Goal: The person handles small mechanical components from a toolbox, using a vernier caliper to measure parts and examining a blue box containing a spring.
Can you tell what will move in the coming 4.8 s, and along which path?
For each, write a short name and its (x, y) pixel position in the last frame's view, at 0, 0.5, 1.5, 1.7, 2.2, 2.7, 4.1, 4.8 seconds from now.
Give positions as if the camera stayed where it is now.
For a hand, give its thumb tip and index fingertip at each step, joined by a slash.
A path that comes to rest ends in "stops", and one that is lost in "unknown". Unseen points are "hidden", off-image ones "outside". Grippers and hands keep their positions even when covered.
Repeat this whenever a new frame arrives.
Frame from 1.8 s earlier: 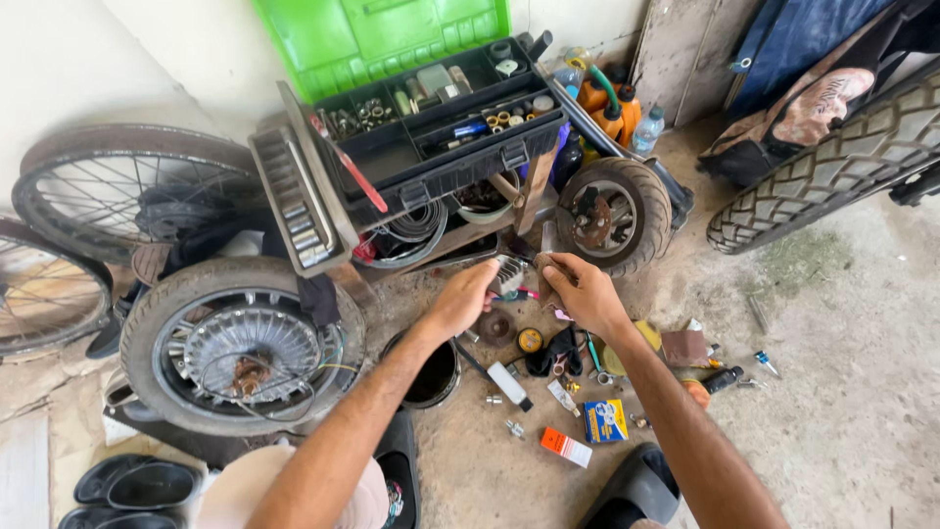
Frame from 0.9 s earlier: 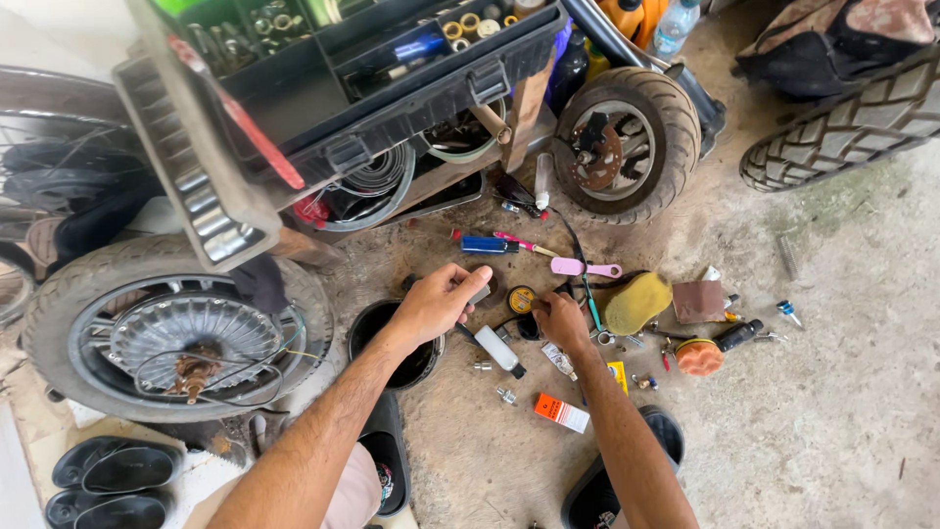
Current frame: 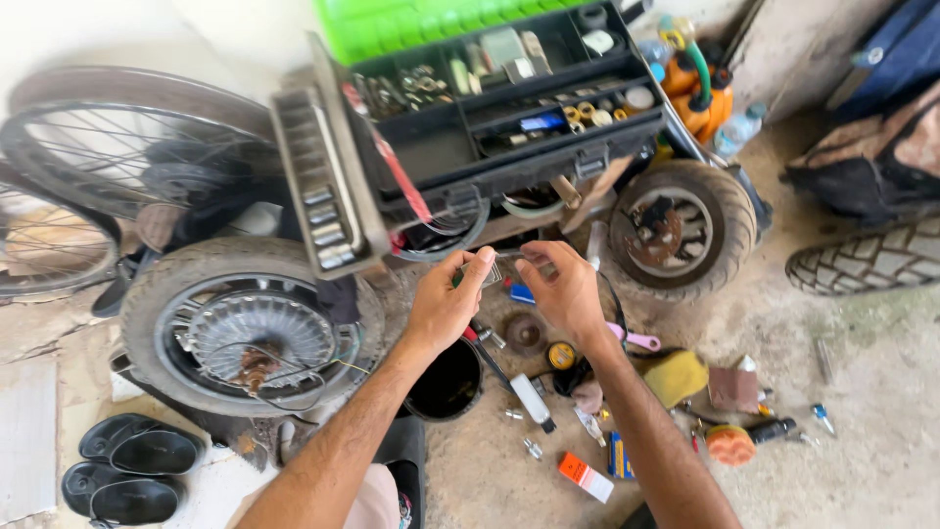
small finned grey metal component: (491, 273) (377, 242) (172, 348) (196, 402) (244, 500) outside (272, 514) (263, 517)
red toothbrush: (388, 153) (375, 144) (294, 370) (311, 449) outside outside outside outside
left hand: (488, 253)/(490, 278) (350, 223)/(390, 255) (164, 407)/(179, 293) (221, 456)/(181, 350) outside/(240, 448) outside/(235, 513) outside/(241, 486) outside/(235, 500)
right hand: (522, 266)/(526, 247) (409, 178)/(420, 153) (371, 377)/(363, 354) (382, 434)/(391, 396) outside/(422, 502) outside outside outside

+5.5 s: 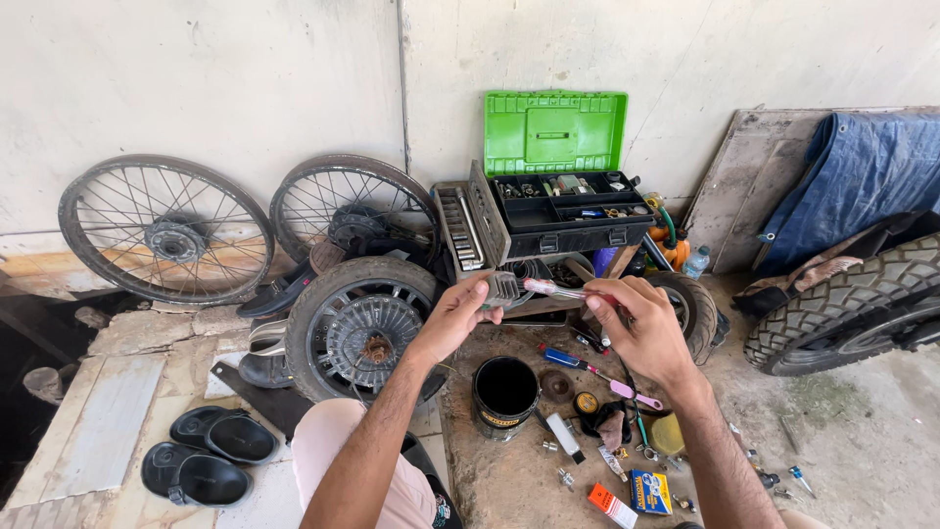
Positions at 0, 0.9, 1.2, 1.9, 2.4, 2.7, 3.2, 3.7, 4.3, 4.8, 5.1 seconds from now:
red toothbrush: (573, 294) (565, 305) (567, 309) (564, 310) (564, 303) (562, 302) (554, 295) (556, 313) (548, 309) (551, 311) (560, 305)
left hand: (483, 283)/(507, 277) (491, 272)/(496, 311) (493, 273)/(510, 300) (499, 269)/(500, 312) (499, 276)/(499, 314) (495, 273)/(499, 313) (494, 272)/(518, 287) (490, 280)/(504, 273) (500, 288)/(511, 272) stops
right hand: (589, 302)/(590, 289) (577, 311)/(578, 299) (580, 316)/(583, 306) (578, 313)/(580, 302) (577, 306)/(578, 297) (573, 306)/(574, 295) (564, 321)/(560, 300) (567, 328)/(564, 306) (558, 327)/(555, 302) (563, 330)/(560, 305) (571, 325)/(570, 299)

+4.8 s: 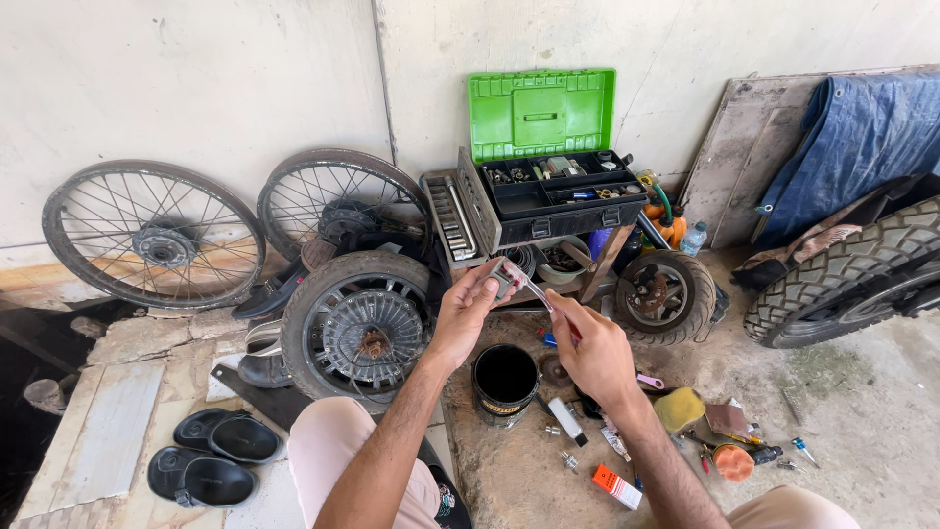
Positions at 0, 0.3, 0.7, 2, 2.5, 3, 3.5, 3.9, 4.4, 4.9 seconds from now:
small finned grey metal component: (501, 281) (507, 278) (501, 274) (496, 279) (490, 278) (484, 275) (482, 274) (488, 282) (487, 289) (486, 291)
red toothbrush: (543, 298) (552, 292) (553, 293) (535, 295) (524, 300) (521, 306) (525, 307) (529, 310) (540, 291) (561, 298)
left hand: (492, 283)/(501, 262) (494, 283)/(502, 262) (487, 282)/(500, 263) (483, 279)/(495, 265) (474, 279)/(487, 260) (469, 281)/(480, 262) (467, 282)/(478, 264) (473, 285)/(485, 272) (466, 272)/(488, 291) (467, 274)/(487, 295)
right hand: (556, 318)/(552, 292) (564, 312)/(562, 286) (566, 310)/(562, 285) (546, 311)/(542, 286) (532, 318)/(529, 292) (532, 323)/(528, 298) (539, 324)/(534, 300) (544, 323)/(537, 302) (559, 301)/(550, 282) (577, 303)/(569, 291)

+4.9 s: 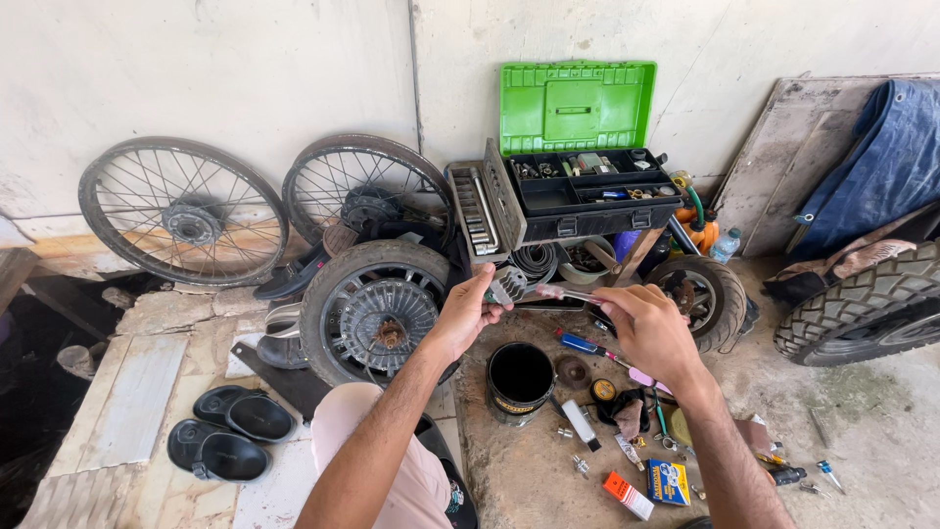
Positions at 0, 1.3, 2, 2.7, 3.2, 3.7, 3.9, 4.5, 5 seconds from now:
small finned grey metal component: (508, 285) (607, 226) (632, 172) (632, 174) (629, 174) (630, 177) (629, 180) (627, 162) (627, 162)
red toothbrush: (587, 298) (601, 244) (589, 251) (587, 241) stops
left hand: (489, 266)/(509, 289) (588, 233)/(609, 243) (584, 218)/(597, 240) (583, 217)/(596, 234) (586, 218)/(601, 237) stops
right hand: (605, 304)/(596, 291) (598, 253)/(613, 213) (625, 185)/(624, 181) (625, 182)/(629, 171) (625, 184)/(625, 178) (634, 183)/(628, 181) (634, 187)/(627, 183) (642, 176)/(631, 164) (644, 196)/(636, 184)

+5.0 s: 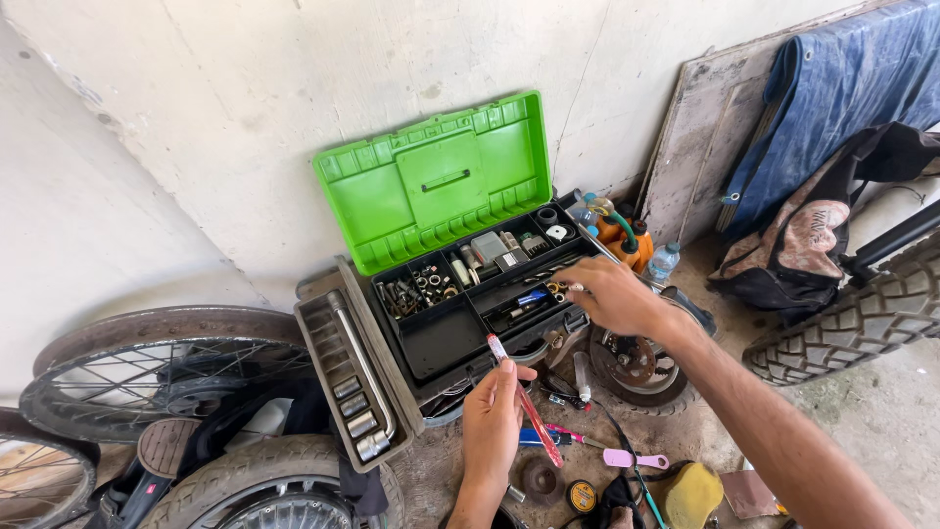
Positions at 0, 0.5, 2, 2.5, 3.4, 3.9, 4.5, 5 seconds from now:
red toothbrush: (524, 398) (553, 421) (663, 486) (682, 511) (713, 515) outside outside (721, 518)
left hand: (507, 366)/(535, 380) (538, 388)/(562, 404) (595, 502)/(586, 499) outside outside outside outside outside
right hand: (568, 295)/(554, 278) (572, 437)/(558, 432) (667, 491)/(662, 485) outside/(687, 523) (710, 520)/(703, 490) outside outside outside

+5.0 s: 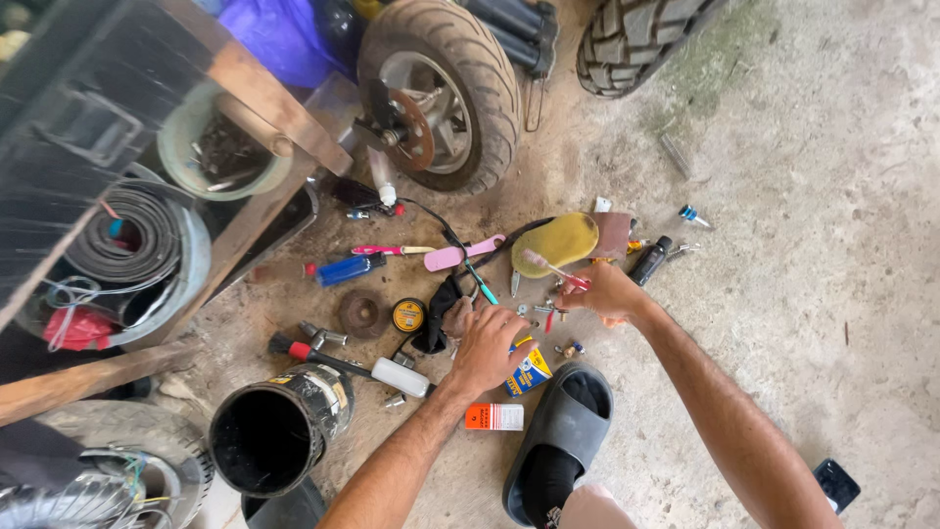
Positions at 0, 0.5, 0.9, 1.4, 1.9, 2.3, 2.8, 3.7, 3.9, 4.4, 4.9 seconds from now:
red toothbrush: (570, 278) (527, 250) (422, 233) (169, 287) outside outside outside outside outside outside outside
small brass valve with red lever: (551, 312) (477, 289) (327, 298) (61, 405) outside outside outside outside outside outside outside
left hand: (535, 347)/(526, 326) (492, 302)/(484, 273) (330, 327)/(333, 293) (10, 412)/(88, 356) outside outside outside outside outside outside outside
right hand: (560, 306)/(567, 300) (501, 277)/(496, 271) (392, 269)/(387, 259) (133, 341)/(147, 321) outside outside outside outside outside outside outside

